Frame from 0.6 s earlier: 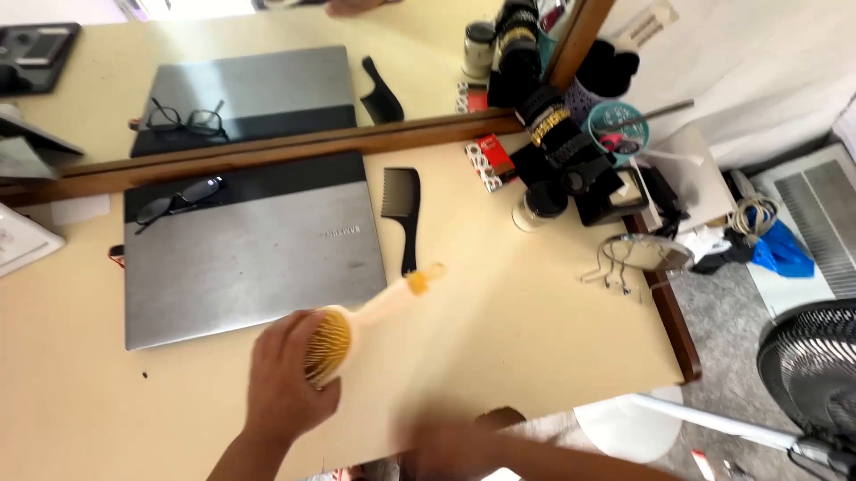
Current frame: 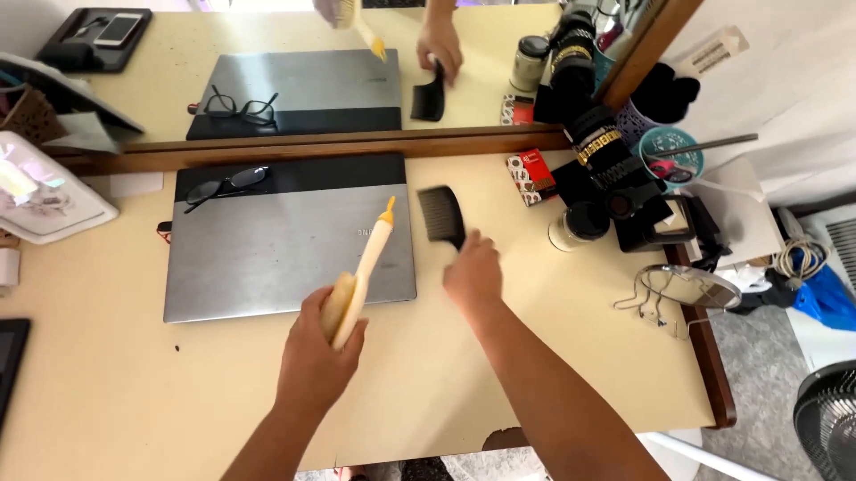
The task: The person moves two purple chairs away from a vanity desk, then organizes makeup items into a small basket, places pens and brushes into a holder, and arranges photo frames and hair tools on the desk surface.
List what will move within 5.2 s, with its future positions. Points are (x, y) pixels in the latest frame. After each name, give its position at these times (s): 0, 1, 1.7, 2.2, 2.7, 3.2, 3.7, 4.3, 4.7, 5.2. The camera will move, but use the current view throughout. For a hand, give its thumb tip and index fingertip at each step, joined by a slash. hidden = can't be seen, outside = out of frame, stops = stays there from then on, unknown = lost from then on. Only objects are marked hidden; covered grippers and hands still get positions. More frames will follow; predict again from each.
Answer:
cream duck-face hairbrush: (360, 283) (347, 239) (435, 206) stops
black wide-tooth comb: (449, 227) (470, 196) (472, 202) stops
small jar with black lid: (578, 226) (578, 226) (578, 226) (578, 226) (578, 226) (567, 220) (579, 256) (549, 265) hidden hidden
left hand: (358, 324)/(332, 289) (346, 250)/(334, 253) (380, 261)/(360, 245) (414, 335)/(420, 323) (416, 351)/(426, 341) (422, 353)/(435, 344) (375, 325)/(387, 320) (235, 344)/(250, 330) (45, 464)/(54, 441) outside/(20, 474)
right hand: (457, 264)/(477, 233) (464, 232)/(487, 204) (432, 246)/(450, 228) (515, 205)/(523, 167) (535, 206)/(547, 182) (544, 226)/(585, 219) (554, 259)/(598, 264) (335, 392)/(348, 343) (270, 314)/(264, 291) (125, 478)/(119, 466)

